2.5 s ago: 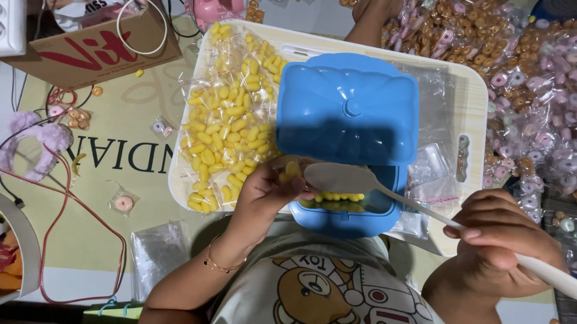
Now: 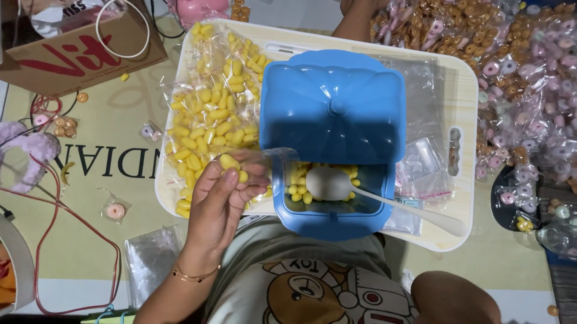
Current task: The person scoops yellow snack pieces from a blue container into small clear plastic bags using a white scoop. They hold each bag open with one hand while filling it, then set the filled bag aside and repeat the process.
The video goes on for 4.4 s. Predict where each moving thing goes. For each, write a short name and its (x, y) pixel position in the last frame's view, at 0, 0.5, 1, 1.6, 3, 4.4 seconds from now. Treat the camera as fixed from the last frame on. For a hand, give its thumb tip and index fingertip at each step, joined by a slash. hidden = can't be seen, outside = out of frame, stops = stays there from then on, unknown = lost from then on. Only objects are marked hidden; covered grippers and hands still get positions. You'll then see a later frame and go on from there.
white long-handled plastic spoon: (377, 198) (377, 198) (377, 198) (374, 197) (440, 195) (453, 208)
small clear bag with yellow snacks: (252, 166) (256, 167) (249, 169) (260, 168) (311, 172) (294, 177)
left hand: (231, 171)/(239, 165) (234, 170)/(242, 166) (231, 175)/(242, 160) (244, 174)/(254, 165) (305, 189)/(310, 154) (291, 184)/(297, 171)

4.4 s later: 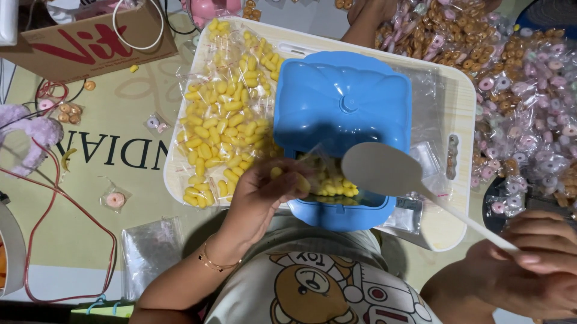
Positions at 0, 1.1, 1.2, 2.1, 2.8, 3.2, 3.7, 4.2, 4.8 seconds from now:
white long-handled plastic spoon: (449, 208) (387, 183) (390, 181) (437, 197) (422, 198) (414, 202) (424, 217) (397, 188) (377, 174)
small clear bag with yellow snacks: (298, 173) (282, 168) (282, 165) (306, 160) (303, 166) (303, 174) (269, 155) (279, 156) (278, 150)
left hand: (295, 179)/(301, 168) (269, 175)/(280, 157) (266, 170)/(278, 151) (313, 183)/(311, 143) (303, 176)/(314, 156) (312, 175)/(318, 186) (256, 152)/(264, 148) (270, 166)/(279, 141) (258, 152)/(262, 144)
right hand: (567, 281)/(525, 257) (453, 176)/(429, 182) (456, 169)/(437, 181) (527, 291)/(502, 257) (549, 268)/(497, 239) (543, 272)/(486, 239) (500, 290)/(479, 264) (434, 222)/(429, 207) (420, 164)/(407, 175)

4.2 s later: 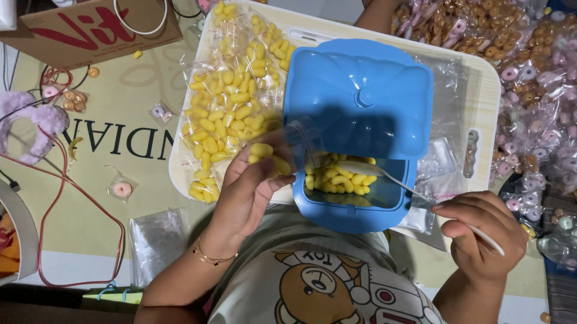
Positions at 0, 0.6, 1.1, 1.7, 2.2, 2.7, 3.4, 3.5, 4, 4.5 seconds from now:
white long-handled plastic spoon: (408, 188) (386, 172) (381, 173) (394, 176) (408, 176) (467, 158) (439, 203) (442, 198) (436, 202) (482, 192)
small clear bag with yellow snacks: (283, 151) (282, 146) (279, 143) (289, 142) (288, 147) (298, 149) (308, 157) (314, 158) (332, 164) (334, 156)
left hand: (274, 162)/(284, 135) (262, 147)/(265, 139) (262, 147)/(264, 132) (272, 142)/(278, 129) (276, 148)/(278, 134) (286, 154)/(295, 133) (309, 167)/(311, 140) (318, 169)/(319, 136) (334, 179)/(339, 145) (335, 174)/(335, 135)
right hand: (446, 226)/(440, 208) (432, 162)/(418, 174) (424, 186)/(409, 180) (451, 184)/(429, 181) (471, 159)/(450, 171) outside/(557, 174) (543, 313)/(490, 260) (551, 283)/(500, 249) (527, 219)/(505, 229) outside/(563, 249)

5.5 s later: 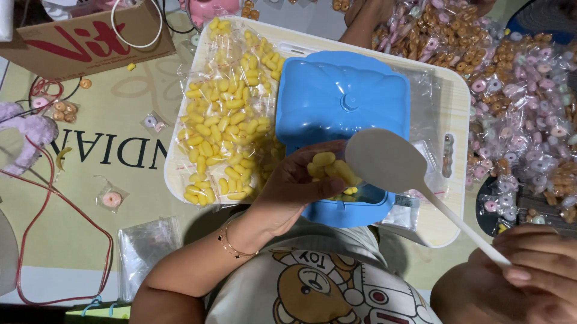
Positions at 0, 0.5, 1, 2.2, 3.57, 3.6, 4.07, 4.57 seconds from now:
white long-handled plastic spoon: (445, 210) (445, 207) (454, 214) (371, 173) (449, 159) (453, 154) (446, 144) (436, 186)
small clear bag with yellow snacks: (334, 167) (327, 164) (289, 150) (274, 153) (311, 147) (312, 146) (321, 145) (247, 113)
left hand: (340, 184)/(342, 145) (327, 170)/(335, 141) (263, 144)/(283, 131) (253, 156)/(267, 138) (291, 144)/(306, 125) (293, 143)/(309, 124) (297, 145)/(320, 126) (230, 124)/(247, 98)
right hand: (556, 295)/(509, 269) (562, 306)/(503, 277) (521, 299)/(512, 267) (408, 168)/(400, 172) (553, 143)/(533, 158) (551, 142)/(536, 158) (559, 176)/(528, 184) (535, 210)/(504, 215)

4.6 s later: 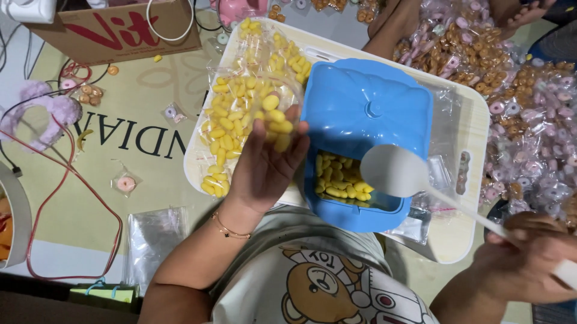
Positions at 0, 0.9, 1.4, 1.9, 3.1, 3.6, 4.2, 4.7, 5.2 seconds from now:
white long-handled plastic spoon: (453, 203) (386, 179) stops
small clear bag with yellow snacks: (276, 113) (384, 146) (369, 162) (305, 142) (227, 123) hidden hidden hidden hidden
left hand: (258, 123)/(276, 100) (369, 156)/(395, 126) (353, 167)/(350, 144) (281, 131)/(279, 128) (209, 118)/(201, 105) (243, 122)/(247, 117) (255, 124)/(258, 121) (250, 127)/(253, 123) (250, 128)/(254, 126)
right hand: (554, 237)/(520, 239) (427, 179)/(430, 157) (396, 164)/(395, 165) (419, 178)/(416, 168) (533, 251)/(526, 235) (452, 198)/(454, 193) (433, 190)/(441, 180) (416, 195)/(437, 171) (435, 191)/(436, 187)

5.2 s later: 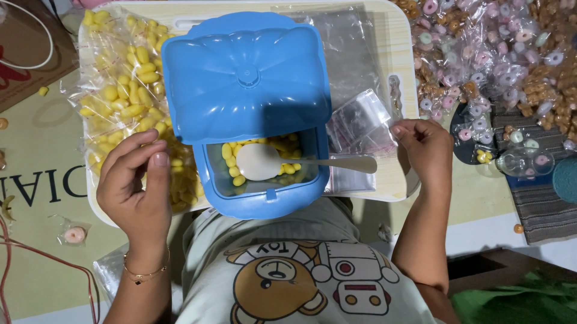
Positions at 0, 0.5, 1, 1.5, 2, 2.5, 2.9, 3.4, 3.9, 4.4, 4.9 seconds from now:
white long-handled plastic spoon: (306, 162) (306, 162) (306, 162) (306, 162) (306, 162) (306, 162) (306, 162) (306, 162) (306, 162) (306, 162) (315, 152)
small empty clear zip bag: (377, 140) (382, 139) (392, 146) (470, 130) (296, 169) (279, 170) (271, 166) (265, 184) (272, 174) (209, 155) (220, 167)
left hand: (157, 150)/(161, 145) (157, 153)/(161, 147) (159, 155)/(162, 149) (189, 162)/(186, 156) (279, 192)/(277, 164) (270, 186)/(274, 179) (276, 178)/(269, 181) (273, 204)/(266, 168) (263, 182)/(266, 175) (201, 165)/(200, 169) (205, 164)/(206, 169)
right hand: (398, 129)/(398, 124) (408, 129)/(405, 132) (423, 129)/(416, 143) (481, 137)/(495, 134) (299, 185)/(289, 139) (300, 179)/(304, 135) (301, 183)/(306, 141) (302, 190)/(294, 161) (310, 182)/(302, 158) (403, 148)/(424, 116) (368, 147)/(363, 137)

